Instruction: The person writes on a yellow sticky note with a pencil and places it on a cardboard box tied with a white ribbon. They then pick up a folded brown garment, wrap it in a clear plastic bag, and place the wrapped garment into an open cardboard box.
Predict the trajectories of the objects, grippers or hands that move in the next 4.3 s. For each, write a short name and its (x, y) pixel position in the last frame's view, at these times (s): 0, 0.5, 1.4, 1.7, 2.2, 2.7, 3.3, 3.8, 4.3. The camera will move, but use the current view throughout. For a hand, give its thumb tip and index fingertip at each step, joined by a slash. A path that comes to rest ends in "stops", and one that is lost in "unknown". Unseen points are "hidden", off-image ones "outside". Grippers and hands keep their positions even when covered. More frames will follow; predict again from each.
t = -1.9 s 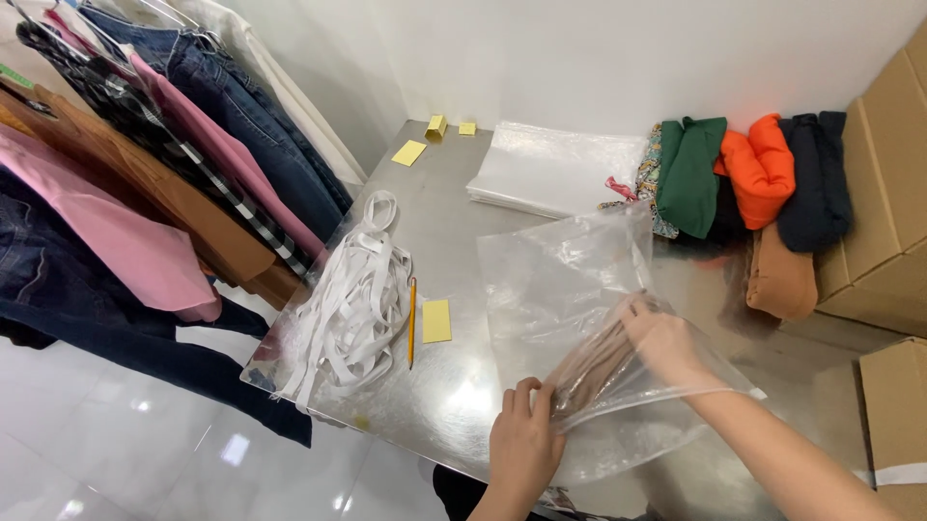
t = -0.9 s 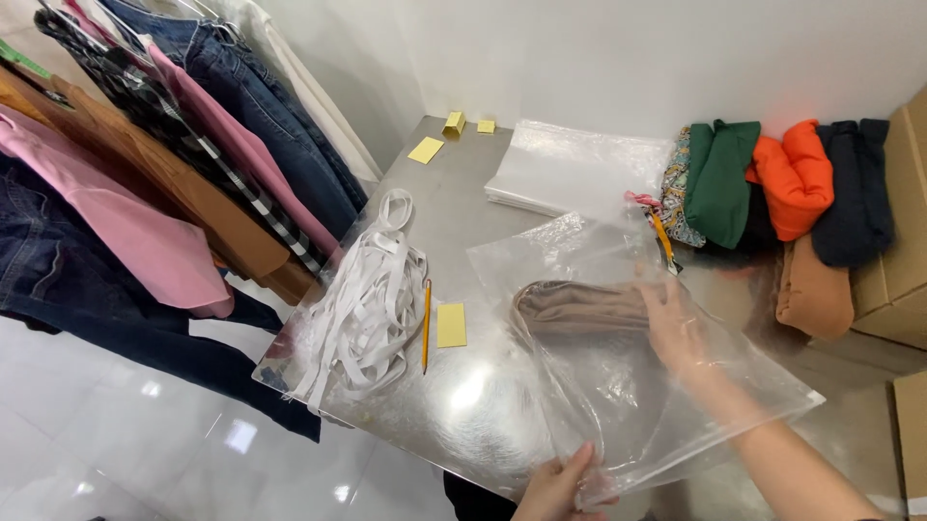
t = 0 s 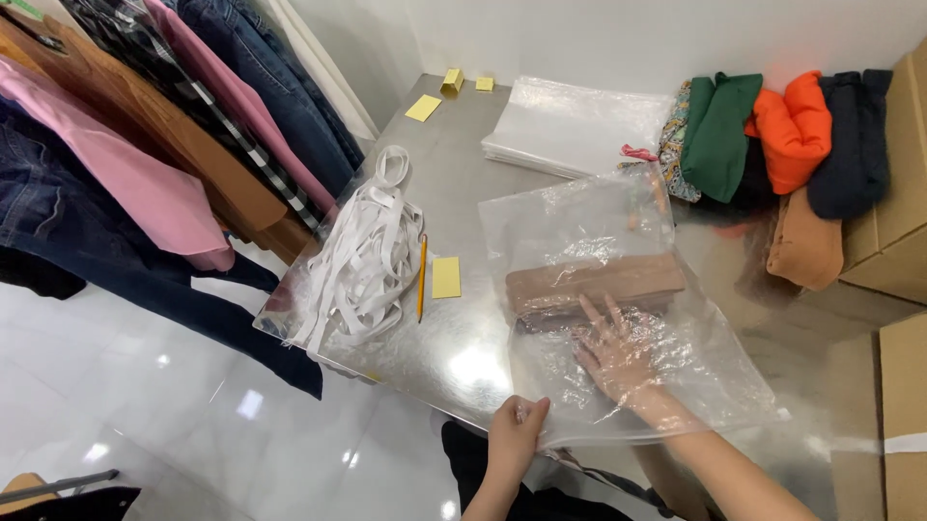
folded brown garment: (594, 289) (582, 252) (559, 221) stops
clear plastic bag: (616, 316) (616, 320) (588, 325) (593, 329) (591, 333) (586, 299) (574, 287) (576, 302) (577, 305)
left hand: (546, 400)/(532, 425) (549, 404)/(524, 432) (512, 380)/(518, 386) (507, 385)/(519, 391) (456, 370)/(454, 369) (558, 242)/(537, 206) (557, 248)/(545, 208) (535, 260)/(537, 235) (550, 290)/(532, 257)
right hand: (573, 351)/(570, 313) (570, 304)/(572, 282) (638, 329)/(660, 296) (673, 424)/(685, 381) (776, 342)/(758, 331) (596, 216)/(596, 190) (577, 235)/(588, 200) (613, 256)/(615, 226) (584, 288)/(588, 259)

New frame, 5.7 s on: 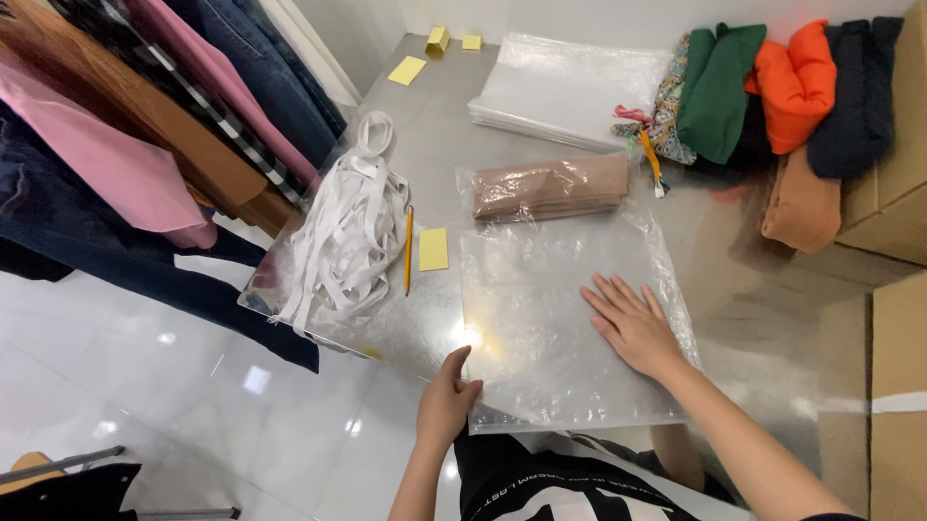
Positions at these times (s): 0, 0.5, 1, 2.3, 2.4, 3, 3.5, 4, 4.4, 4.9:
folded brown garment: (550, 190) (550, 190) (550, 190) (550, 190) (550, 190) (550, 190) (548, 179) (562, 155) (565, 218) (563, 240)
clear plastic bag: (569, 297) (569, 299) (571, 297) (571, 296) (575, 296) (573, 302) (565, 237) (565, 144) (569, 260) (566, 283)
left hand: (476, 386)/(469, 350) (484, 410)/(467, 397) (484, 430)/(488, 437) (475, 431)/(469, 444) (471, 425)/(461, 439) (470, 292)/(465, 295) (449, 196)/(449, 201) (448, 105)/(451, 115) (457, 291)/(458, 295) (462, 314)/(459, 327)
right hand: (593, 319)/(583, 289) (701, 400)/(708, 375) (626, 410)/(631, 405) (687, 429)/(692, 427) (701, 425)/(707, 427) (660, 272)/(668, 273) (692, 187)/(687, 195) (703, 105)/(693, 114) (691, 312)/(676, 317) (686, 306)/(679, 322)

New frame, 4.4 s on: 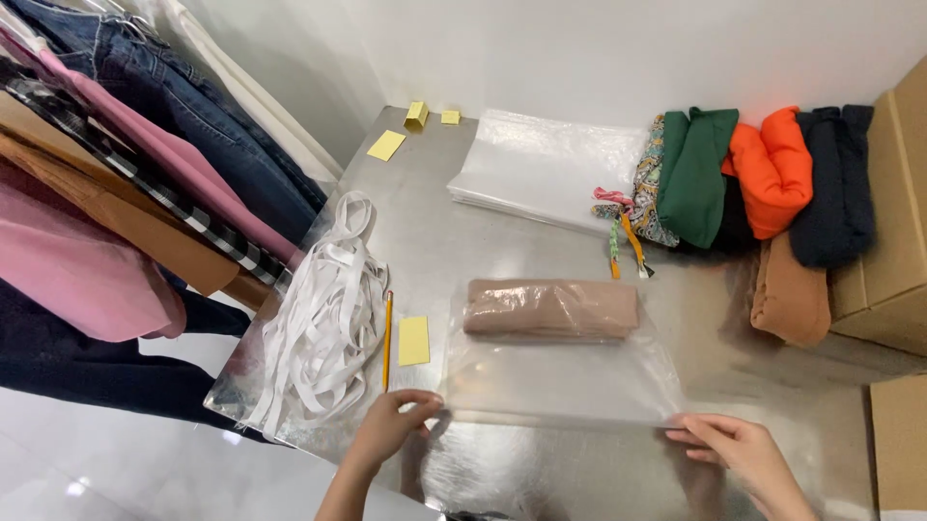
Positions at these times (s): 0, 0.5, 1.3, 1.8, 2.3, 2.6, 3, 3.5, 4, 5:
folded brown garment: (552, 310) (550, 333) (556, 373) (553, 383) (555, 385) (555, 385) (555, 385) (547, 391) (555, 389) (580, 419)
clear plastic bag: (558, 356) (563, 397) (565, 451) (560, 486) (565, 458) (562, 463) (562, 459) (558, 488) (556, 466) (579, 476)
left hand: (440, 402)/(441, 404) (446, 420)/(443, 434) (436, 458)/(429, 478) (510, 432)/(503, 395) (532, 462)/(542, 423) (521, 470)/(532, 432) (487, 464)/(474, 416) (479, 466)/(465, 425) (462, 446)/(458, 423) (476, 428)/(471, 405)
right hand: (688, 418)/(673, 420) (683, 411)/(677, 427) (685, 481)/(682, 502) (601, 442)/(604, 405) (527, 469)/(526, 421) (563, 475)/(557, 429) (641, 486)/(641, 440) (576, 366)/(585, 337) (568, 400)/(585, 368) (649, 456)/(650, 417)

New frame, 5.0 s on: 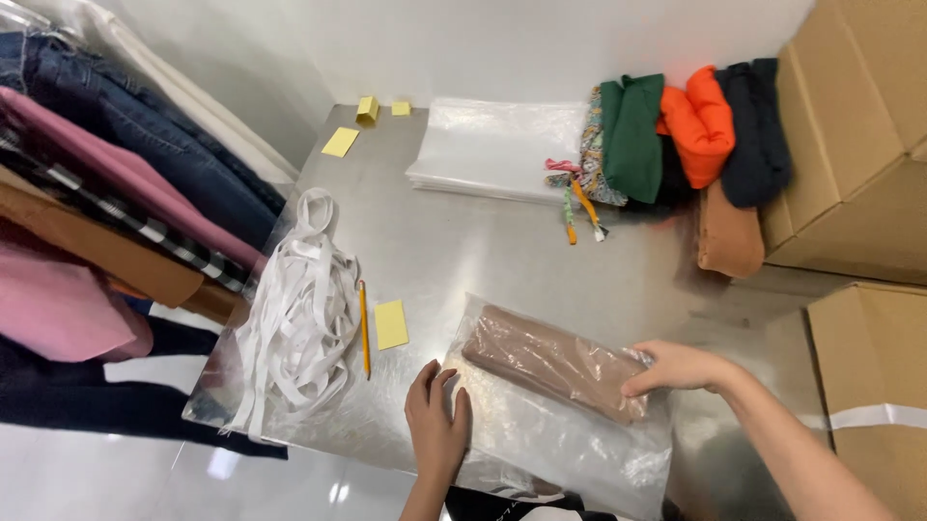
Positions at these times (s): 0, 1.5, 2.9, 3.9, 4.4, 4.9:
folded brown garment: (555, 363) (469, 219) stops
clear plastic bag: (558, 405) (458, 257) stops
plain cardboard box with hinged lid: hidden outside outside (656, 160) (653, 350) (654, 437)
left hand: (460, 395)/(453, 374) (667, 304)/(670, 263) outside (454, 267)/(488, 236) (471, 431)/(499, 405) (446, 510)/(496, 505)
right hand: (623, 392)/(621, 360) outside outside outside/(865, 181) (854, 429)/(825, 428) outside

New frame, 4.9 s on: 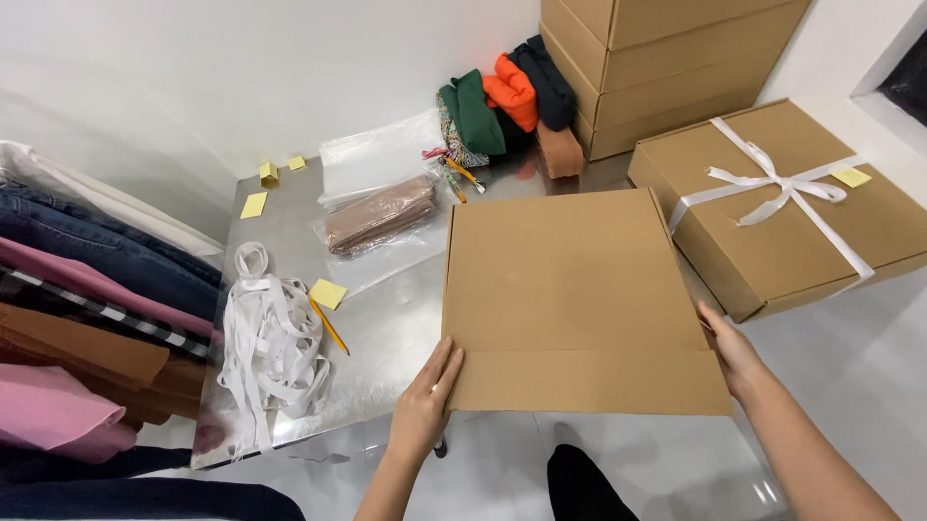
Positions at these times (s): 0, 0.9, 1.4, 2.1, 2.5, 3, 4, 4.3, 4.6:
folded brown garment: (381, 216) (381, 216) (381, 216) (381, 216) (381, 216) (394, 229) (367, 210) (362, 201) (346, 186)
clear plastic bag: (387, 236) (387, 236) (387, 236) (387, 236) (387, 236) (408, 259) (402, 247) (399, 241) (395, 229)
plain cardboard box with hinged lid: (572, 301) (578, 255) (571, 184) (571, 195) stops
left hand: (435, 390)/(460, 350) (440, 167)/(395, 136) (493, 147)/(437, 111) (431, 203)/(407, 195) (324, 247)/(313, 252) (337, 259)/(332, 268) (308, 229)/(318, 243) (302, 228)/(316, 240) (300, 230)/(315, 244)
right hand: (698, 300)/(673, 308) (704, 164)/(745, 138) (650, 98)/(712, 58) (571, 142)/(576, 113) (406, 200)/(412, 180) (441, 197)/(470, 201) (388, 183)/(432, 199) (389, 173)/(421, 181) (367, 151)/(401, 150)

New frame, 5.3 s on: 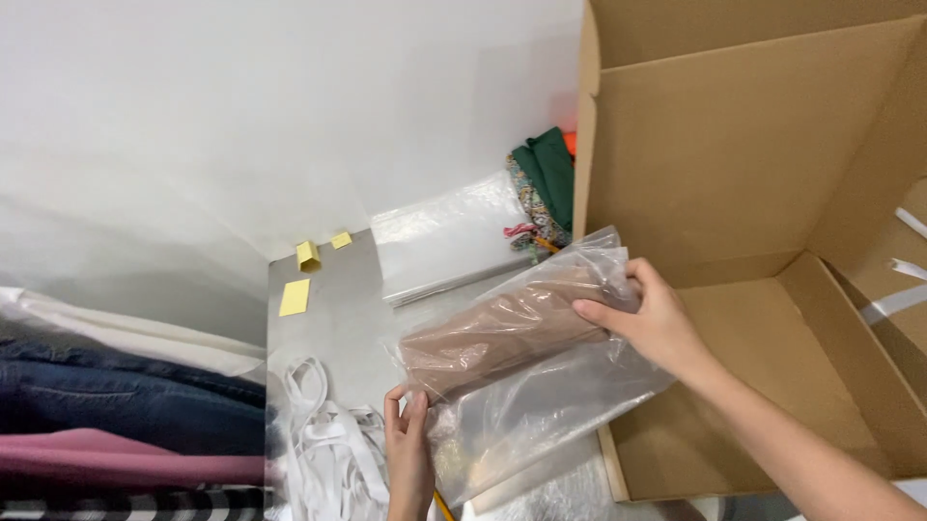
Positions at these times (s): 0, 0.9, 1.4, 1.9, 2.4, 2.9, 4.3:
folded brown garment: (510, 329) (696, 333) (698, 337) (698, 337) (698, 337) hidden hidden
clear plastic bag: (532, 369) (668, 376) (658, 385) (658, 385) (658, 385) hidden hidden
plain cardboard box with hinged lid: (731, 275) (731, 275) (714, 264) (741, 283) (821, 374) (806, 428) (833, 463)
left hand: (424, 394)/(414, 384) (606, 378)/(588, 343) (625, 418)/(624, 360) (628, 419)/(615, 392) (588, 434)/(591, 419) (624, 480)/(611, 449) outside/(605, 466)
right hand: (581, 306)/(609, 289) (793, 322)/(810, 292) (899, 193)/(901, 164) outside outside outside outside

